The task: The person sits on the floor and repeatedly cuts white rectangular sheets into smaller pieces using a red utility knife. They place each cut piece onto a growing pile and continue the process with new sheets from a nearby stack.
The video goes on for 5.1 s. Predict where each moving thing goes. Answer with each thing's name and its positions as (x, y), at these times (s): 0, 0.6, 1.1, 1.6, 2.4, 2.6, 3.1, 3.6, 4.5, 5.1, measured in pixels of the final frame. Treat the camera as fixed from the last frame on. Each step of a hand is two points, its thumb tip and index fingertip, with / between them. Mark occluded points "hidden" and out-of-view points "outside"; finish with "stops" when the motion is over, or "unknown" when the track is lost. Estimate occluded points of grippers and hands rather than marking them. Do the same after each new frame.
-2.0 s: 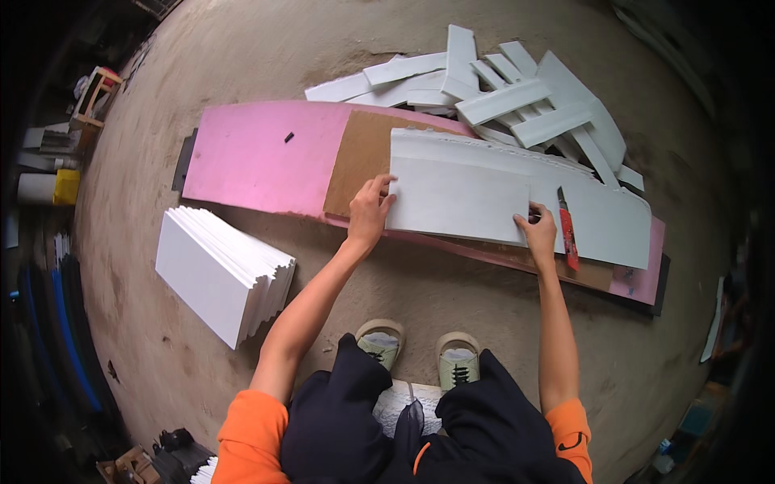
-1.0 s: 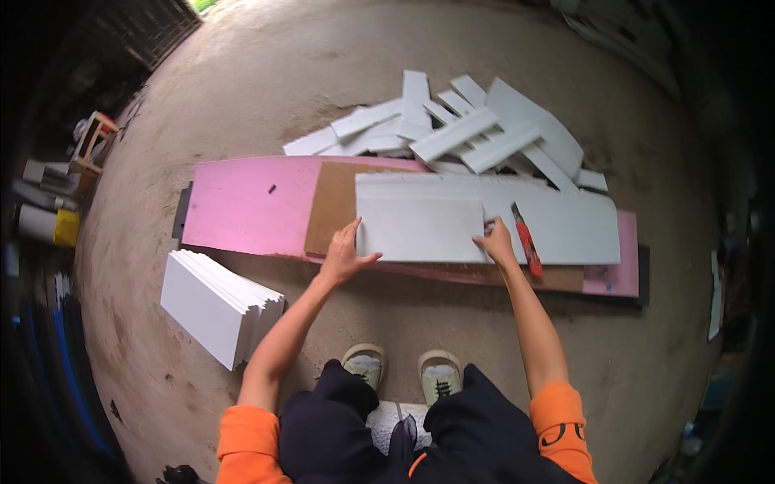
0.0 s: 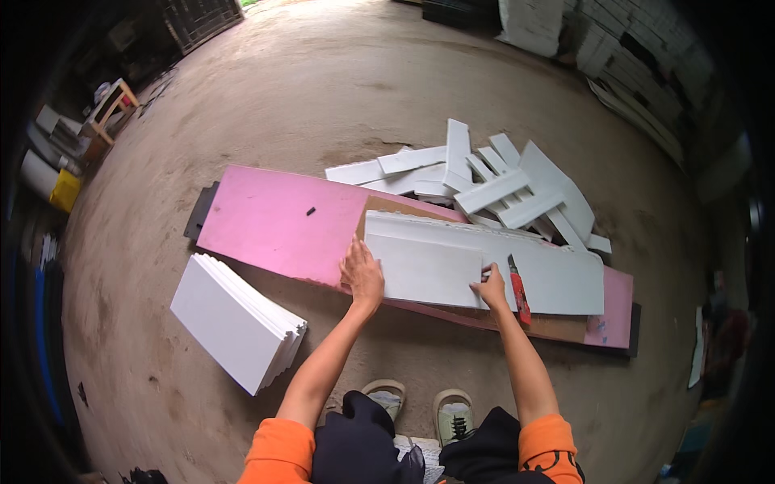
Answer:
red utility knife: (518, 290) (513, 274) (484, 264) (481, 257) (476, 306) (474, 320) (495, 254) (482, 249) (475, 293) (505, 313)
small white template board: (426, 273) (417, 268) (411, 268) (409, 267) (414, 270) (414, 270) (415, 267) (410, 269) (408, 271) (417, 265)
left hand: (388, 264)/(370, 244) (461, 308)/(472, 268) (461, 307)/(465, 259) (459, 307)/(465, 259) (459, 305)/(466, 256) (459, 304)/(467, 254) (459, 309)/(467, 257) (461, 307)/(466, 257) (455, 308)/(462, 259) (460, 303)/(467, 263)
right hand: (469, 285)/(483, 271) (506, 291)/(518, 275) (479, 271)/(484, 273) (472, 265)/(479, 263) (468, 307)/(473, 305) (470, 327)/(472, 325) (484, 266)/(490, 266) (471, 257)/(479, 255) (465, 299)/(469, 298) (494, 311)/(502, 310)

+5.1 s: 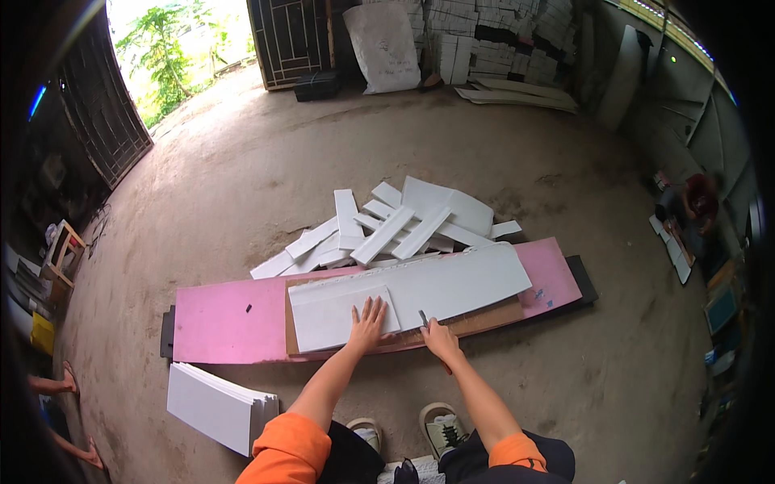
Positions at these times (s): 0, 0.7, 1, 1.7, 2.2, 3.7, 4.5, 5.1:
red utility knife: (427, 327) (414, 298) (414, 300) (402, 304) (400, 304) (394, 303) (425, 318) (444, 302)
small white template board: (344, 319) hidden hidden (331, 308) (332, 306) (337, 302) (274, 300) (259, 310)
right hand: (421, 329)/(431, 326) (396, 316)/(417, 305) (394, 315)/(418, 306) (394, 312)/(401, 317) (392, 313)/(398, 318) (392, 310)/(398, 308) (412, 301)/(418, 302) (433, 293)/(439, 291)

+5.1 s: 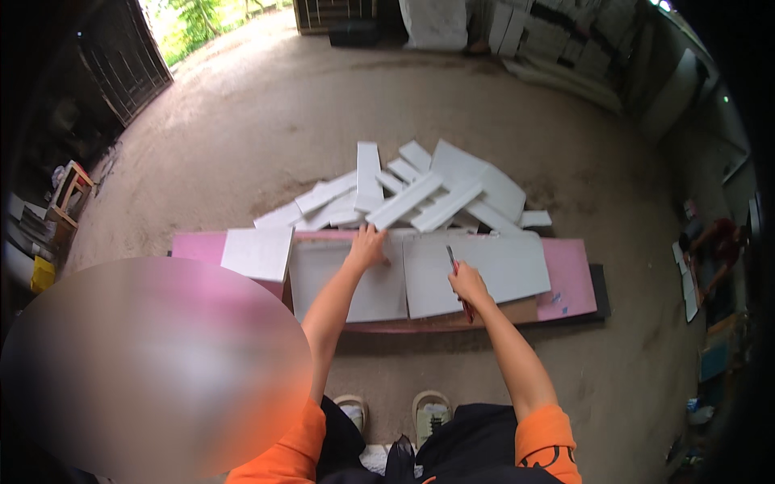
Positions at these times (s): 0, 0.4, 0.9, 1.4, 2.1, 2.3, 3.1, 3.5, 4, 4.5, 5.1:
red utility knife: (460, 287) (477, 286) (451, 298) (441, 302) (431, 303) (434, 308) (467, 287) (475, 261) (396, 269) (404, 268) (407, 268)
small white template board: (257, 253) (257, 253) (257, 253) (257, 253) (257, 253) (257, 253) (257, 253) (257, 253) (257, 253) (260, 262) (241, 230)
white foam sheet: (414, 276) (419, 296) (414, 287) (410, 286) (398, 287) (397, 287) (328, 294) (362, 220) (355, 265) (341, 262) (325, 262)
left hand: (388, 266)/(386, 233) (417, 274)/(419, 253) (401, 269)/(407, 255) (410, 267)/(409, 256) (410, 268)/(412, 255) (412, 270)/(413, 256) (404, 253)/(405, 242) (295, 222)/(295, 227) (373, 269)/(342, 260) (293, 281)/(270, 294) (261, 257)/(259, 258)
right hand: (450, 275)/(456, 273) (469, 265)/(475, 261) (442, 286)/(454, 281) (430, 286)/(442, 281) (423, 293)/(434, 290) (426, 295)/(435, 290) (462, 261)/(468, 264) (467, 236)/(477, 241) (385, 239)/(396, 230) (389, 258)/(394, 246) (400, 253)/(410, 247)

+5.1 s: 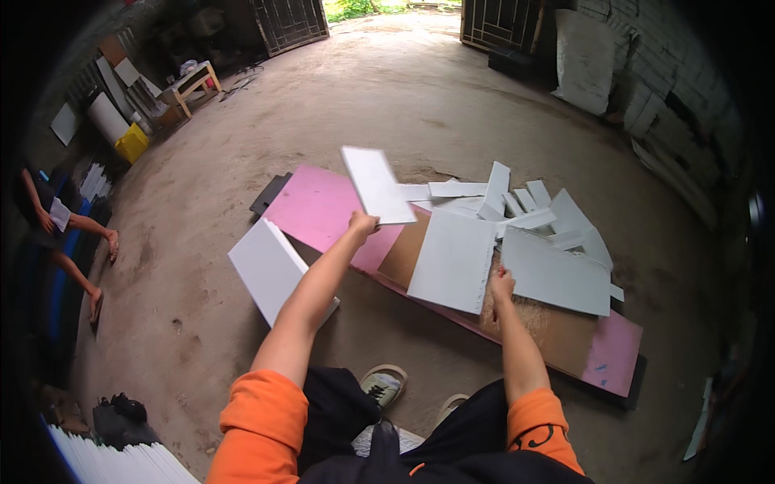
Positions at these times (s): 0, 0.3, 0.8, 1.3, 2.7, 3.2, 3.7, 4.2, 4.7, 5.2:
red utility knife: (498, 284) (483, 277) (481, 280) (480, 278) (478, 274) (478, 261) (486, 247) (463, 351) (469, 358) (474, 245)
small white template board: (377, 186) (434, 217) (448, 258) (445, 257) (444, 256) (440, 261) (447, 262) (442, 261) (442, 263) (440, 267)
left hand: (386, 215)/(383, 217) (410, 262)/(410, 256) (425, 282)/(420, 265) (423, 281)/(421, 264) (443, 289)/(444, 247) (453, 305)/(458, 252) stops
right hand: (498, 269)/(507, 268) (481, 250)/(475, 253) (467, 281)/(477, 279) (467, 283)/(478, 280) (463, 284)/(473, 280) (476, 247)/(483, 243) (479, 237)/(479, 246) (464, 325)/(469, 318) (465, 334)/(471, 328) (474, 231)/(477, 228)

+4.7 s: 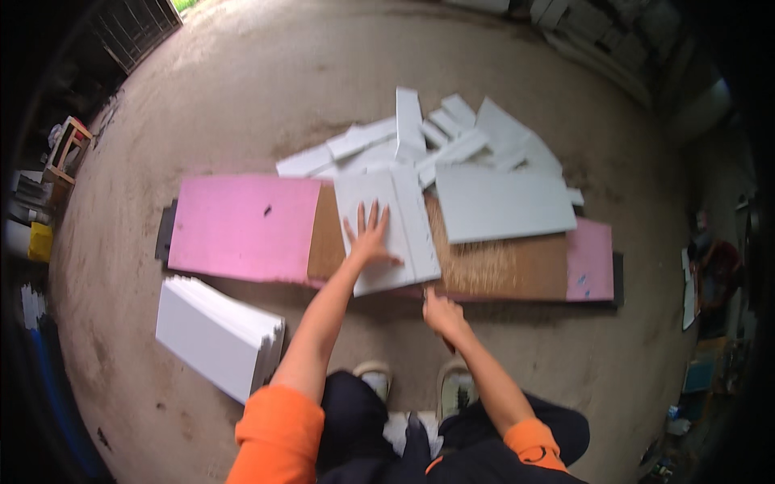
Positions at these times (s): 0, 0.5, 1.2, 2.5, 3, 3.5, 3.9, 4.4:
red utility knife: (441, 327) (399, 197) (408, 209) (449, 274) (451, 242) (534, 236) (520, 257) (493, 267)
small white template board: (369, 232) (369, 238) hidden (368, 229) (358, 227) (329, 283) stops
white foam sheet: (418, 226) (418, 226) (418, 226) (418, 226) (410, 227) (471, 267) (480, 337) (480, 346)
right hand: (426, 304)/(430, 293) (393, 181)/(395, 176) (399, 188)/(404, 182) (438, 258)/(445, 266) (436, 249)/(448, 242) (516, 238)/(527, 232) (519, 239)/(520, 235) (488, 258)/(496, 255)

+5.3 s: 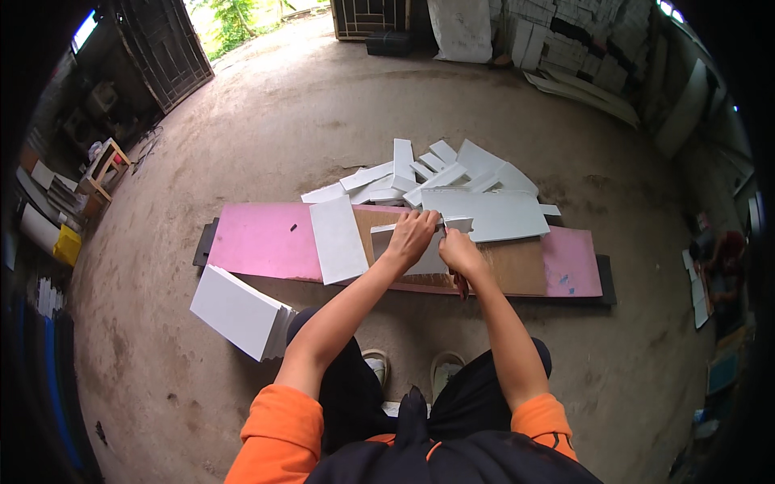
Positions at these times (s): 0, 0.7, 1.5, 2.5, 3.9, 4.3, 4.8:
red utility knife: (457, 269) (453, 274) (433, 321) (479, 218) (412, 243) stops
white foam sheet: (413, 248) (414, 251) (416, 245) (384, 239) (238, 300) (233, 309) (234, 307)
white foam sheet with rounded corner: (488, 214) (488, 214) (488, 214) (488, 214) (488, 214) (488, 214) (462, 220)
narrow white foam strip: hidden hidden hidden (422, 170) (404, 168) stops
left hand: (426, 229)/(431, 219) (429, 231)/(432, 221) (436, 230)/(436, 218) (359, 189)/(355, 187) (263, 338)/(237, 337) (271, 327)/(230, 328) (342, 286)/(332, 262)
right hand: (444, 239)/(447, 241) (442, 253)/(444, 253) (424, 296)/(428, 292) (459, 211)/(465, 214) (278, 292)/(271, 275) (295, 273)/(291, 258) (428, 243)/(430, 236)

